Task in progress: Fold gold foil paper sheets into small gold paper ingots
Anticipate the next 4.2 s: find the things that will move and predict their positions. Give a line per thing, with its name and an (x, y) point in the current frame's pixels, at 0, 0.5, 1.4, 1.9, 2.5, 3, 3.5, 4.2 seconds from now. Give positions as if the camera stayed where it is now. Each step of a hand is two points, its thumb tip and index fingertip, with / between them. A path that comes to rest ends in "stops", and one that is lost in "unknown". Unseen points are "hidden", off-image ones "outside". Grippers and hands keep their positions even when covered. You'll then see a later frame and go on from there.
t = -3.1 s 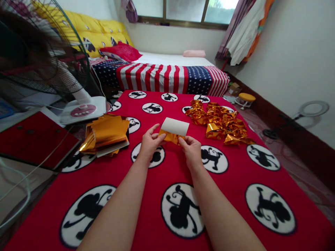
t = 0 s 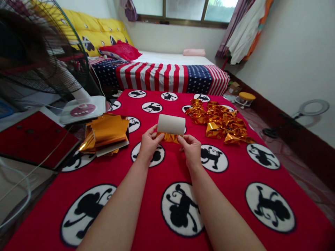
gold foil sheet with white backing: (171, 128) (171, 128) (170, 134) (170, 136) stops
left hand: (166, 134)/(160, 123) (167, 135)/(160, 123) (164, 140)/(161, 128) (163, 141)/(161, 130) (161, 141)/(158, 132) (165, 142)/(164, 142) stops
right hand: (179, 135)/(180, 140) (180, 136)/(180, 140) (179, 140)/(178, 144) (178, 142)/(178, 145) (179, 143)/(180, 141) (179, 143)/(177, 142) (173, 142)/(176, 143) (172, 145)/(177, 143)

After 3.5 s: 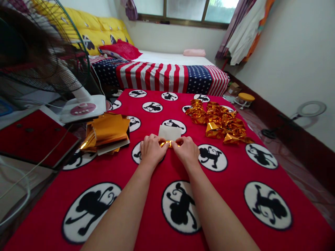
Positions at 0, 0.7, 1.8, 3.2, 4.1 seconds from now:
right hand: (173, 141)/(177, 142) (172, 145)/(177, 142) (179, 146)/(176, 143) (177, 141)/(179, 142) (176, 141)/(179, 141)

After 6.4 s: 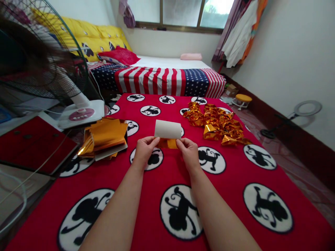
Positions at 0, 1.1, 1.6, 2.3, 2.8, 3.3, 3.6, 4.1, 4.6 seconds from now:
gold foil sheet with white backing: (168, 134) (170, 141) (167, 140) (167, 141) (167, 141) (165, 141) (165, 141) stops
left hand: (161, 138)/(161, 140) (158, 143)/(159, 146) (161, 145)/(160, 146) (188, 150)/(188, 136) (175, 141)/(171, 131) (182, 144)/(179, 128) (174, 140)/(174, 130) (161, 134)/(158, 128) (160, 144)/(162, 138)
right hand: (178, 140)/(177, 145) (143, 147)/(160, 129) (162, 152)/(172, 136) (168, 162)/(168, 145) (166, 162)/(171, 143) (167, 162)/(170, 144) (166, 162)/(171, 143) (165, 161)/(172, 143) (156, 163)/(165, 140)

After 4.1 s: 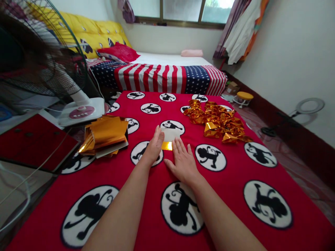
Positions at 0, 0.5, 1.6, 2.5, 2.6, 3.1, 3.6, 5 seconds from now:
gold foil sheet with white backing: (169, 139) (169, 139) (174, 141) (173, 132) (173, 135) (170, 141) (172, 145) (173, 146)
left hand: (162, 131)/(159, 125) (161, 141)/(162, 136) (165, 139)/(156, 126) (161, 132)/(163, 139) (160, 131)/(164, 135) (168, 139)/(164, 124) (166, 135)/(166, 137) (172, 142)/(171, 136)
right hand: (165, 158)/(173, 141) (156, 160)/(166, 138) (180, 143)/(186, 133) (179, 142)/(186, 134) (179, 142)/(187, 133) (184, 141)/(183, 138) (193, 137)/(184, 138) (181, 142)/(181, 137)

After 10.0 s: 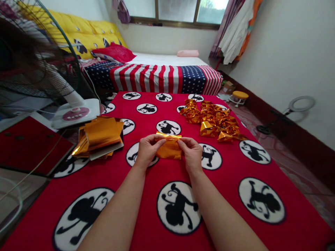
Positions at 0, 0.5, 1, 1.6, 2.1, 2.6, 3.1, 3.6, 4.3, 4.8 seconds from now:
gold foil sheet with white backing: (169, 146) (169, 146) (169, 147) (170, 148) (169, 148) (169, 150) (167, 154) (167, 154) (168, 154) (165, 154)
left hand: (167, 140)/(165, 138) (167, 140)/(165, 138) (166, 140)/(164, 136) (165, 140)/(162, 138) (163, 139)/(161, 139) (164, 140)/(162, 140) (161, 145)/(160, 146) (160, 146)/(162, 145) (166, 144)/(162, 145) (165, 144)/(162, 145)
right hand: (179, 140)/(180, 140) (179, 140)/(180, 140) (182, 140)/(182, 141) (182, 140)/(182, 140) (181, 140)/(181, 141) (180, 140)/(180, 142) (178, 145)/(176, 148) (178, 145)/(175, 145) (177, 146)/(175, 145) (169, 144)/(176, 145)

